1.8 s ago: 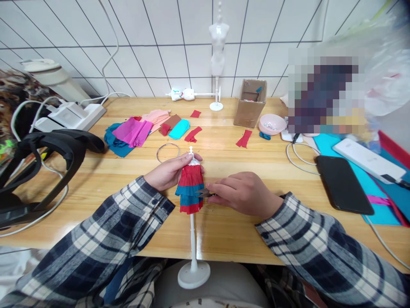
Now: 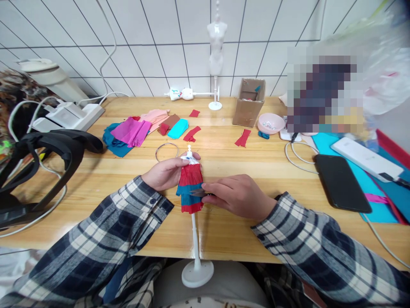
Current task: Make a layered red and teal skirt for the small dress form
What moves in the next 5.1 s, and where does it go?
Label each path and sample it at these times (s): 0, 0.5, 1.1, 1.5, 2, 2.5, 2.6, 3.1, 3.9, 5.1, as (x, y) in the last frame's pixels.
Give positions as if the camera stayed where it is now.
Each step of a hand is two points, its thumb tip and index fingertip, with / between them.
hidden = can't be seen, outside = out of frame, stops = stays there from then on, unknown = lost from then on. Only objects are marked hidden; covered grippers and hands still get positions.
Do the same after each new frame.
black thread snips: (204, 193) (204, 194) (203, 194) (204, 194) (208, 193) (204, 194) (203, 195) (203, 196) (202, 197) (230, 188)
right hand: (205, 202)/(205, 191) (203, 203)/(204, 190) (204, 202)/(203, 191) (204, 202)/(204, 193) (208, 202)/(208, 189) (204, 203)/(203, 190) (203, 204)/(203, 191) (202, 205)/(202, 192) (203, 204)/(204, 195) (230, 195)/(218, 200)

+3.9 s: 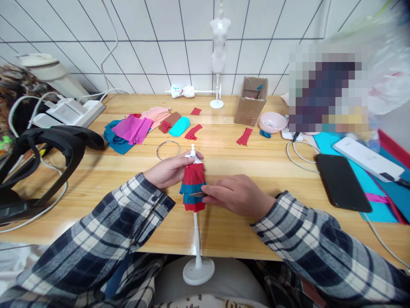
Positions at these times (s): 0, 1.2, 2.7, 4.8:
small white dress form with red and teal skirt: (194, 196) (196, 192) (163, 133) hidden
black thread snips: (204, 194) (232, 186) (233, 159) (236, 164)
left hand: (195, 159)/(202, 158) (194, 159)/(203, 155) (111, 72)/(135, 72) unknown
right hand: (205, 202)/(206, 193) (231, 193)/(219, 198) (231, 162)/(228, 155) (206, 209)/(197, 184)

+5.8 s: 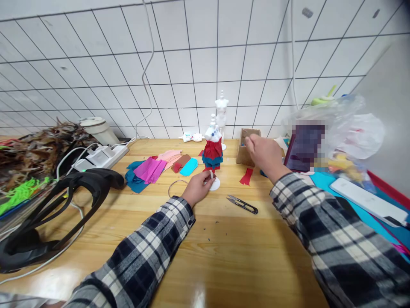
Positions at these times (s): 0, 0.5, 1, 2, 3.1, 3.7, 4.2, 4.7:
small white dress form with red and teal skirt: (213, 157) (213, 158) (212, 157) (210, 159) (214, 159) (219, 152) stops
black thread snips: (243, 204) (243, 204) (243, 204) (239, 192) hidden (247, 191) stops
turquoise crepe paper strip: (189, 167) (189, 167) (189, 167) (189, 167) (176, 167) (181, 173) (185, 177) (211, 201)
left hand: (215, 179)/(216, 179) (215, 179)/(216, 176) (190, 178)/(190, 168) (217, 178)/(216, 177) (172, 167)/(171, 167) (190, 176)/(190, 177) (192, 181)/(191, 177) (217, 200)/(217, 199)
right hand: (247, 141)/(250, 146) (254, 171)/(251, 176) (246, 183)/(245, 189) (236, 187)/(237, 189) (231, 194)/(231, 184) (211, 189)/(212, 176) (215, 195)/(214, 182) (219, 202)/(220, 200)

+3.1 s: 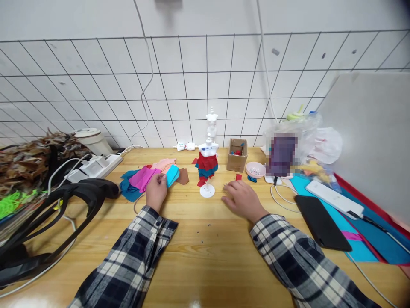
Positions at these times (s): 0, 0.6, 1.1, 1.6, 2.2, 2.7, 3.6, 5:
turquoise crepe paper strip: (172, 175) (177, 181) (181, 184) (203, 203) (201, 208) (204, 202) (208, 208) (202, 203)
left hand: (167, 176)/(167, 176) (185, 184)/(185, 185) (187, 189)/(185, 184) (210, 204)/(210, 204) (213, 211)/(208, 203) (204, 198)/(203, 195) (205, 205)/(200, 204) (173, 192)/(170, 194)
right hand: (223, 199)/(222, 190) (204, 195)/(205, 184) (208, 201)/(207, 189) (212, 207)/(212, 205) (209, 212)/(207, 213) (213, 208)/(216, 210) (221, 201)/(219, 192) (235, 200)/(229, 196)

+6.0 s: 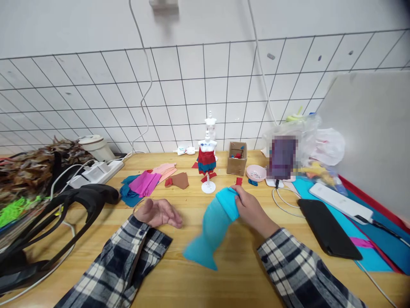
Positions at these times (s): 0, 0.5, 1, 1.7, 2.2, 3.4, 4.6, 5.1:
black thread snips: (232, 197) (232, 197) (233, 195) (233, 199) (228, 211) (228, 211) stops
turquoise crepe paper strip: (215, 227) (209, 235) (204, 219) (202, 217) (205, 216) (208, 214) stops
left hand: (154, 195)/(173, 214) (212, 222)/(219, 211) (205, 206)/(211, 205) (203, 204)/(204, 198) (207, 207)/(208, 198) (210, 211)/(211, 197) (212, 212)/(209, 195) (213, 213)/(209, 194)
right hand: (235, 196)/(228, 189) (218, 217)/(208, 210) (232, 198)/(231, 193) (232, 199)/(234, 205) (228, 200)/(235, 219) (227, 202)/(234, 217) (227, 201)/(234, 219) (226, 203)/(232, 220)

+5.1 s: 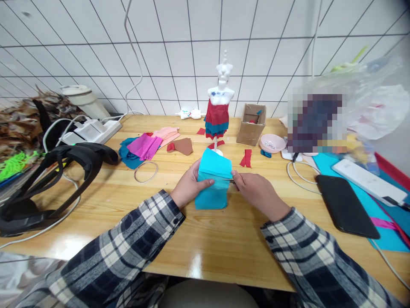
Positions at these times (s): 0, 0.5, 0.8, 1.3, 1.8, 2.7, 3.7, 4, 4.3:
left hand: (219, 181)/(215, 161) (219, 181)/(213, 158) (218, 180)/(213, 156) (217, 180)/(210, 152) (219, 181)/(213, 154) (219, 182)/(211, 154) (221, 183)/(214, 157) (222, 184)/(216, 159) (222, 185)/(216, 160)

